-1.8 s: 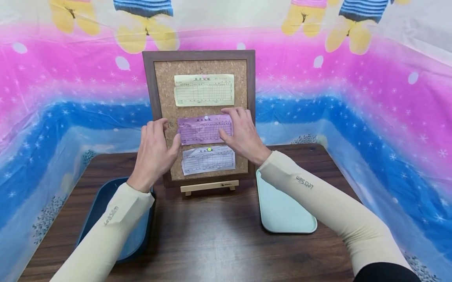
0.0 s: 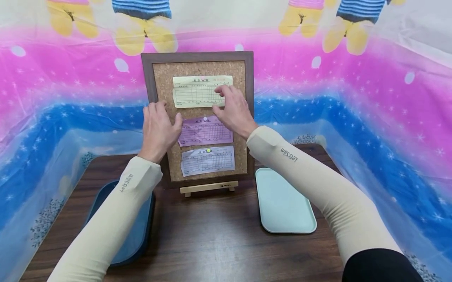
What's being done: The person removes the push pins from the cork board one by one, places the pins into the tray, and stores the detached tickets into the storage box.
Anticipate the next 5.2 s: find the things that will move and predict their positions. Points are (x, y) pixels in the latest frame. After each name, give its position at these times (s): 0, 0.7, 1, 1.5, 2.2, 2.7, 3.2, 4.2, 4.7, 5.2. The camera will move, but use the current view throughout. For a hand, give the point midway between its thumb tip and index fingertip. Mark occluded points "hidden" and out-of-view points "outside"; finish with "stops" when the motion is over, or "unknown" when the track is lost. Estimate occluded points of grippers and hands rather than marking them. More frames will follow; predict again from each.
yellow paper ticket: (203, 92) (203, 92) (203, 92) (203, 92) (203, 92) (203, 92) (200, 92) (201, 92) (200, 92) (191, 92)
pink push pin: (203, 78) (203, 78) (203, 78) (203, 78) (203, 78) hidden hidden hidden (212, 79) (222, 80)
left hand: (171, 110) (170, 100) (172, 99) (175, 97) (176, 93) (175, 92) (174, 92) (176, 95) (174, 93) (163, 93)
right hand: (211, 101) (207, 94) (207, 91) (204, 88) (201, 83) (201, 84) (199, 82) (200, 84) (210, 86) (220, 87)

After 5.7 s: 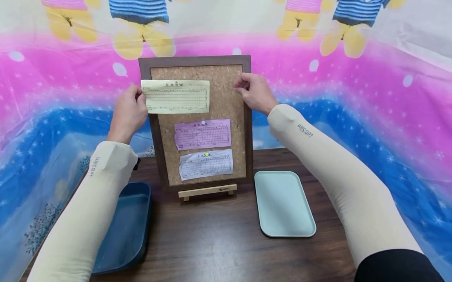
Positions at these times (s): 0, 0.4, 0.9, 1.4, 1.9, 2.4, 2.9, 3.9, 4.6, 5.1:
yellow paper ticket: (176, 96) (171, 99) (155, 109) (129, 132) (114, 160) (113, 181) (119, 195) (128, 209) (131, 217) (131, 217)
pink push pin: (234, 87) (240, 92) (250, 100) (254, 119) (261, 135) (265, 148) (268, 163) (267, 189) (270, 196) (268, 196)
left hand: (145, 97) (139, 99) (121, 108) (92, 131) (78, 158) (84, 176) (94, 191) (120, 234) (125, 232) (126, 212)
right hand: (231, 92) (236, 95) (245, 105) (250, 123) (256, 138) (261, 150) (263, 164) (263, 187) (265, 193) (261, 186)

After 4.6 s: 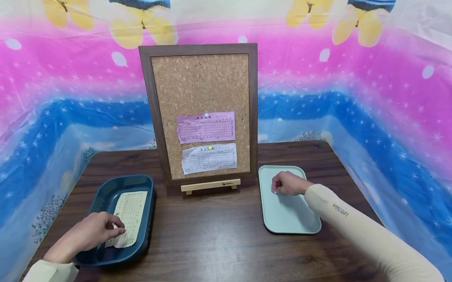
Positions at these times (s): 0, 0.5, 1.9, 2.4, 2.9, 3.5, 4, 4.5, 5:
left hand: (127, 227) (128, 207) (155, 159) (164, 147) (173, 134) (180, 131) stops
right hand: (269, 189) (265, 182) (241, 156) (232, 150) (213, 133) (205, 120) (203, 119) stops

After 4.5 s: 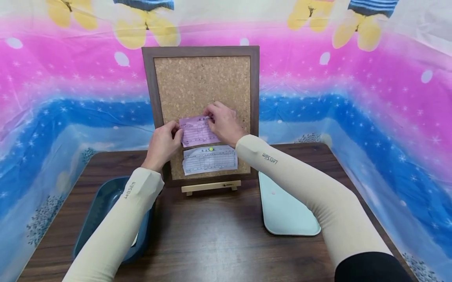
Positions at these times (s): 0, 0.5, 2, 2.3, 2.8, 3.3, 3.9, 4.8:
purple paper ticket: (207, 131) (207, 130) (207, 131) (206, 130) (194, 132) (175, 141) (142, 159) (117, 194)
white push pin: (208, 118) (208, 118) (207, 118) (208, 119) (213, 121) (226, 133) (243, 147) (260, 174)
left hand: (180, 131) (181, 131) (181, 131) (180, 131) (166, 130) (145, 138) (113, 155) (86, 185)
right hand: (204, 120) (203, 120) (203, 120) (205, 124) (210, 126) (223, 136) (239, 150) (255, 173)

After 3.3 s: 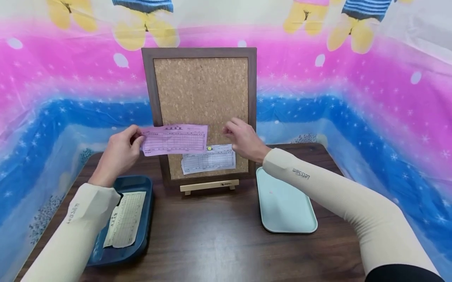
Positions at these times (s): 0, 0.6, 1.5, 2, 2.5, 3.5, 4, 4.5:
purple paper ticket: (174, 139) (149, 154) (123, 189) (126, 202) (137, 204) (136, 223) stops
white push pin: (224, 132) (241, 146) (258, 173) (264, 185) (266, 194) hidden hidden hidden
left hand: (145, 138) (113, 154) (85, 184) (95, 207) (110, 213) (130, 190) (139, 183) (153, 177)
right hand: (221, 136) (237, 149) (253, 172) (260, 182) (260, 190) (251, 179) (246, 178) (237, 173)

